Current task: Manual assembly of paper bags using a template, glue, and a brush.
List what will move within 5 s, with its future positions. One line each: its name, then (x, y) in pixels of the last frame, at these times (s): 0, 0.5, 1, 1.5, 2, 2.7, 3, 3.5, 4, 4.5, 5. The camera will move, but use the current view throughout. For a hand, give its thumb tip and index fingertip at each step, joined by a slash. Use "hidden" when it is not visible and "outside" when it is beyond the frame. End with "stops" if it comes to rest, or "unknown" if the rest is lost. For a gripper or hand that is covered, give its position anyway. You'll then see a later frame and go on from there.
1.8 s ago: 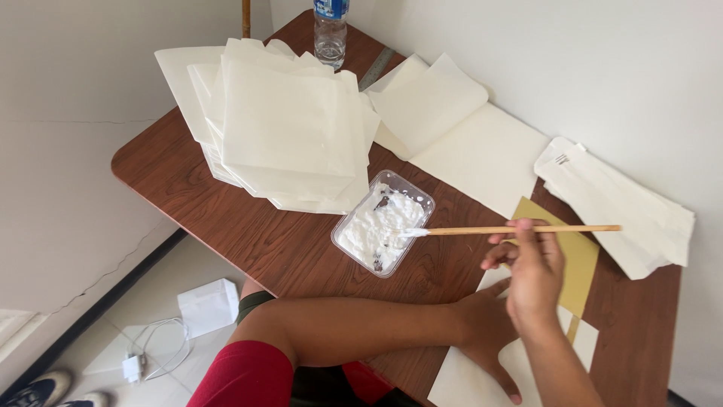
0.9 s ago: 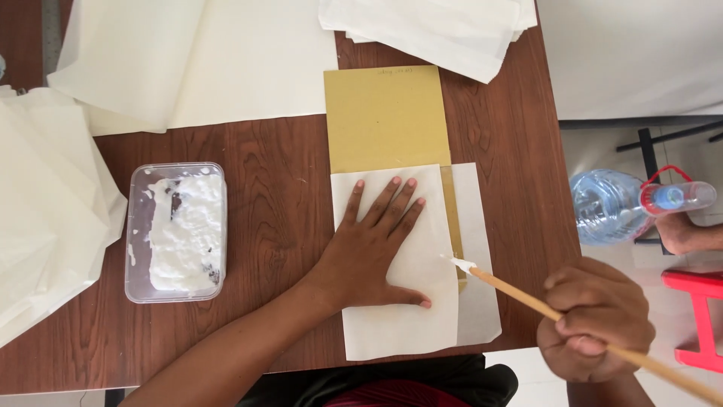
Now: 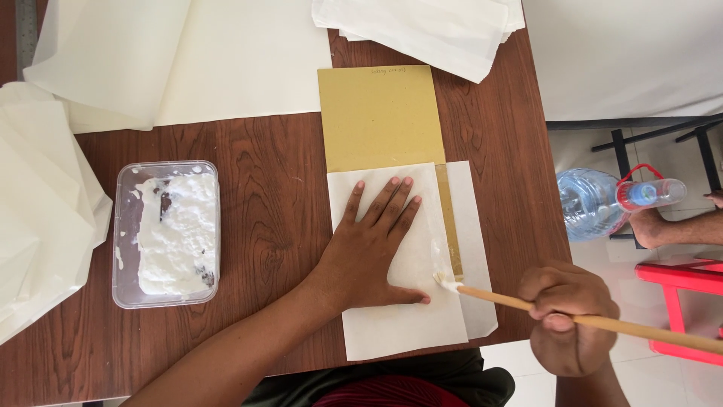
wooden glue brush: (554, 313) (560, 301) (565, 308) (557, 299) (555, 261) (561, 367) (563, 354) (551, 273) (558, 337) (570, 338) (531, 267)
right hand: (554, 315)/(538, 309) (566, 301)/(546, 298) (566, 303)/(547, 306) (551, 297)/(539, 306) (557, 260)/(541, 267) (563, 367)/(546, 361) (551, 350)/(533, 354) (564, 269)/(547, 278) (563, 344)/(541, 331) (609, 357)/(579, 341) (532, 263)/(511, 259)

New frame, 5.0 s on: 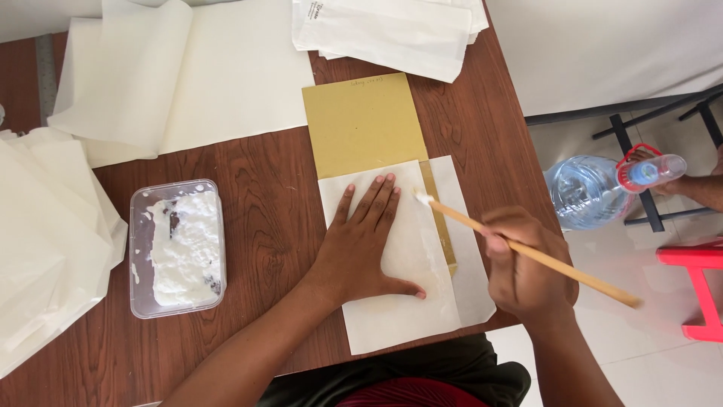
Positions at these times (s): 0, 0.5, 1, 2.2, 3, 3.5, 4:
wooden glue brush: (514, 245) (545, 275) (589, 360) (194, 180) (188, 191) stops
white paper bag in progress: (401, 254) (402, 258) (401, 260) hidden (380, 273) stops
yellow cardboard template: (364, 127) (364, 127) (364, 127) (364, 127) (337, 139) (311, 152) (307, 150)
left hand: (428, 297)/(400, 192) (426, 299)/(396, 189) (424, 302)/(395, 191) (396, 267)/(400, 202) (373, 288)/(373, 216) (383, 313)/(367, 224) (382, 317)/(375, 220)
right hand: (502, 235)/(485, 235) (539, 281)/(524, 269) (602, 388)/(570, 366) (132, 189)/(157, 182) (419, 171)/(401, 155) (409, 177)/(376, 157) (407, 186)/(374, 149)

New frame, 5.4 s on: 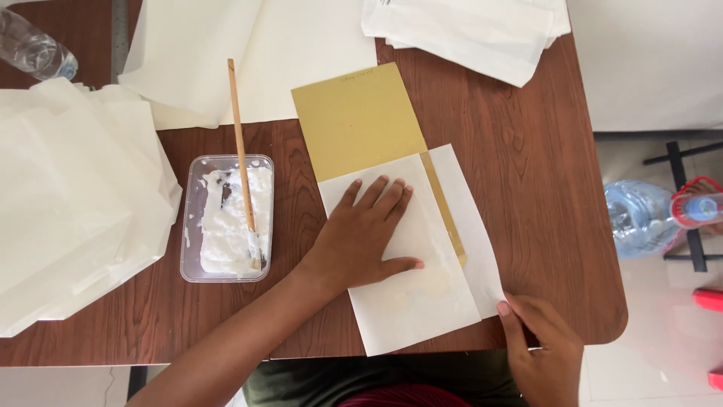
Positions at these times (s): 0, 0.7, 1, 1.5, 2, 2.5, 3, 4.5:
white paper bag in progress: (409, 249) (394, 248) (392, 249) (393, 247) (394, 246) (398, 247) (393, 249) (395, 252)
left hand: (421, 264)/(407, 189) (439, 306)/(404, 188) (440, 299)/(404, 187) (441, 299)/(406, 186) (441, 302)/(407, 186) (416, 231)/(408, 184) (414, 231)/(407, 174) (407, 224)/(409, 170)
right hand: (503, 308)/(502, 298) (469, 308)/(468, 316) (468, 313)/(459, 314) (470, 314)/(459, 310) (466, 330)/(459, 321) (488, 259)/(466, 226) (434, 237)/(428, 173) (430, 350)/(430, 244)

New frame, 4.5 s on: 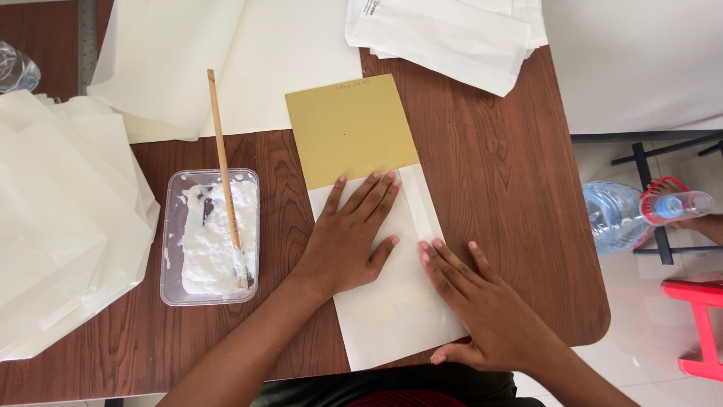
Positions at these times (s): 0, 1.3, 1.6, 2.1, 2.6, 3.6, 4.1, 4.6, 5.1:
white paper bag in progress: (386, 266) (406, 276) (405, 279) (408, 276) (410, 275) (389, 317) (378, 326) (377, 300) (376, 285)
yellow cardboard template: (350, 131) (376, 146) (391, 146) (408, 145) (404, 143) (358, 186) (336, 190) (330, 162) (330, 162)
left hand: (397, 235)/(397, 181) (409, 372)/(421, 304) (378, 350)/(411, 316) (383, 352)/(402, 312) (361, 338)/(396, 302) (394, 367)/(395, 305) (380, 335)/(376, 324) (371, 304)/(369, 301) (370, 273)/(368, 279)
right hand: (426, 365)/(421, 256) (505, 355)/(507, 321) (496, 361)/(499, 328) (507, 360)/(498, 333) (504, 352)/(495, 332) (418, 324)/(406, 285) (409, 342)/(405, 310) (406, 288)/(412, 296) (393, 274)/(398, 279)

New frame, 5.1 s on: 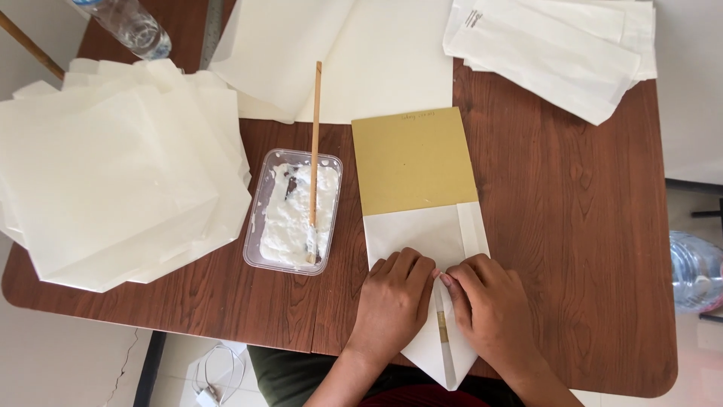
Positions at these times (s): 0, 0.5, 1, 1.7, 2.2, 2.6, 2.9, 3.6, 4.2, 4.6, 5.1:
white paper bag in progress: (433, 283) (431, 282) (431, 274) (426, 279) (424, 285) (422, 282) (422, 280) (424, 274) (424, 284) (413, 289) (404, 279)
left hand: (430, 269)/(427, 275) (424, 268)/(421, 259) (419, 305)/(426, 256) (408, 293)/(425, 256) (406, 292)/(423, 257) (405, 295)/(431, 261) (405, 292)/(427, 258) (403, 286)/(416, 248) (405, 349)/(396, 302) (389, 343)/(385, 310) (383, 337)/(377, 307)
right hand: (449, 276)/(453, 282) (442, 273)/(459, 268) (443, 301)/(431, 279) outside/(414, 388) (479, 377)/(460, 345) (459, 342)/(444, 298) (463, 341)/(454, 297) (453, 294)/(427, 267) (442, 296)/(424, 268) (408, 262)/(402, 241) (288, 134)/(317, 143)

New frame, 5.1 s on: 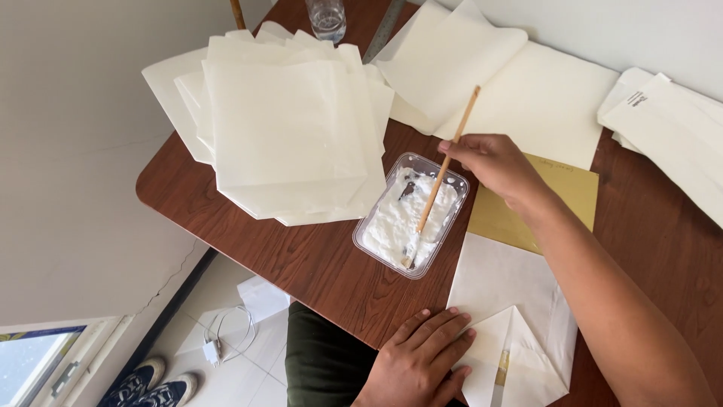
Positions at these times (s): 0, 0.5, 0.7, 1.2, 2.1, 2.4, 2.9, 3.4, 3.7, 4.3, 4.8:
wooden glue brush: (441, 177) (481, 157) (486, 158) (663, 250) (656, 348) (658, 353) (672, 345) (670, 342) (674, 335) (677, 324) (671, 325)
white paper bag in progress: (511, 320) (513, 308) (513, 308) (521, 326) (524, 329) stops
left hand: (471, 367)/(472, 335) (473, 358)/(471, 333) (474, 357)/(472, 333) (474, 358)/(485, 342) (476, 356)/(489, 342) (477, 357)/(490, 343) stops
right hand: (441, 146)/(465, 163) (479, 146)/(478, 156) (478, 151)/(480, 157) outside (694, 349)/(677, 339) (688, 355)/(678, 340) outside/(715, 339) (718, 341)/(689, 330) (705, 340)/(678, 326) (701, 319)/(674, 318) (683, 321)/(666, 318)

